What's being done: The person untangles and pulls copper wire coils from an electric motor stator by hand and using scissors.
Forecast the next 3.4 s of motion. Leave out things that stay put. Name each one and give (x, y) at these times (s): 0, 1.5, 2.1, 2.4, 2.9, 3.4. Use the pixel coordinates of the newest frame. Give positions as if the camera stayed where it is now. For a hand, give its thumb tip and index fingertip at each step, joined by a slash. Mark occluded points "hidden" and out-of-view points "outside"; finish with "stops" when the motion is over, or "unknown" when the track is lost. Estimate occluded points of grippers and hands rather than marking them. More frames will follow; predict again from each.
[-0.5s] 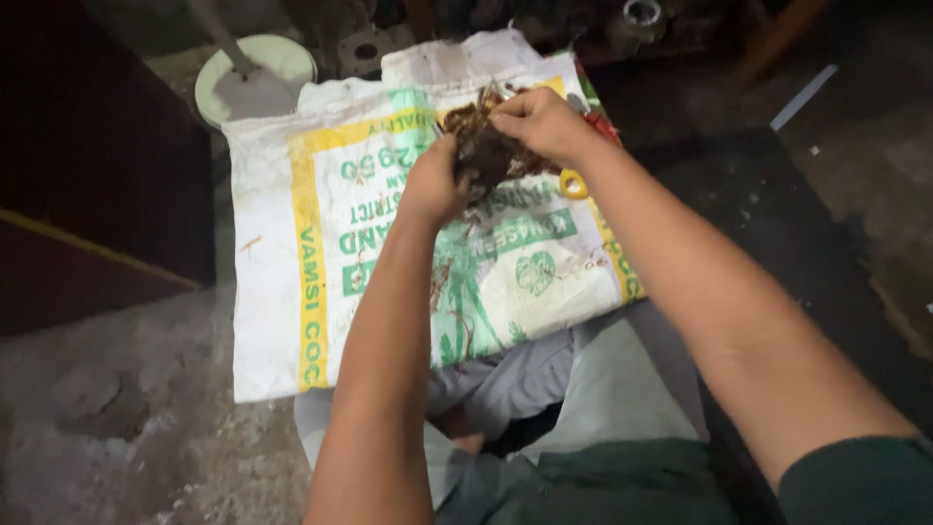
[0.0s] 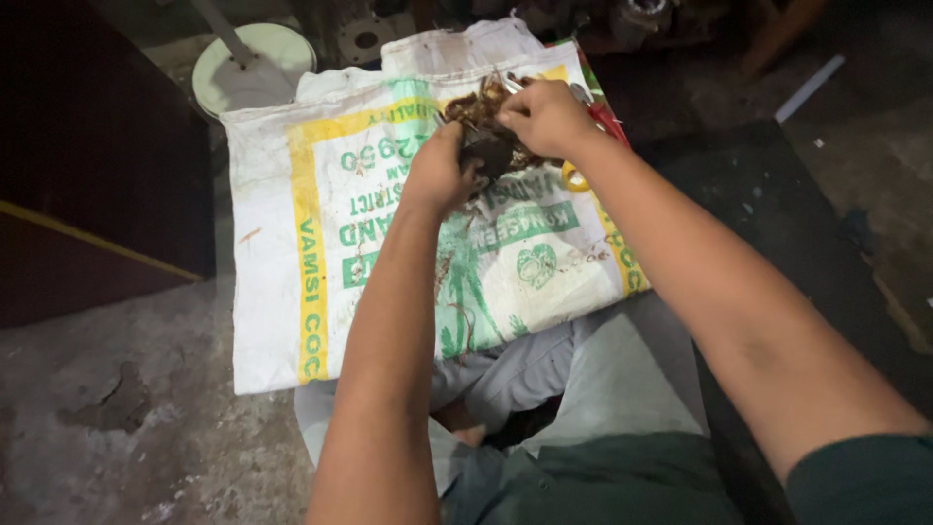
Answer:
right hand: (502, 121)/(505, 115) (495, 127)/(498, 124) (508, 125)/(512, 121) (489, 109)/(484, 114) (509, 108)/(491, 126) (510, 175)/(511, 146)

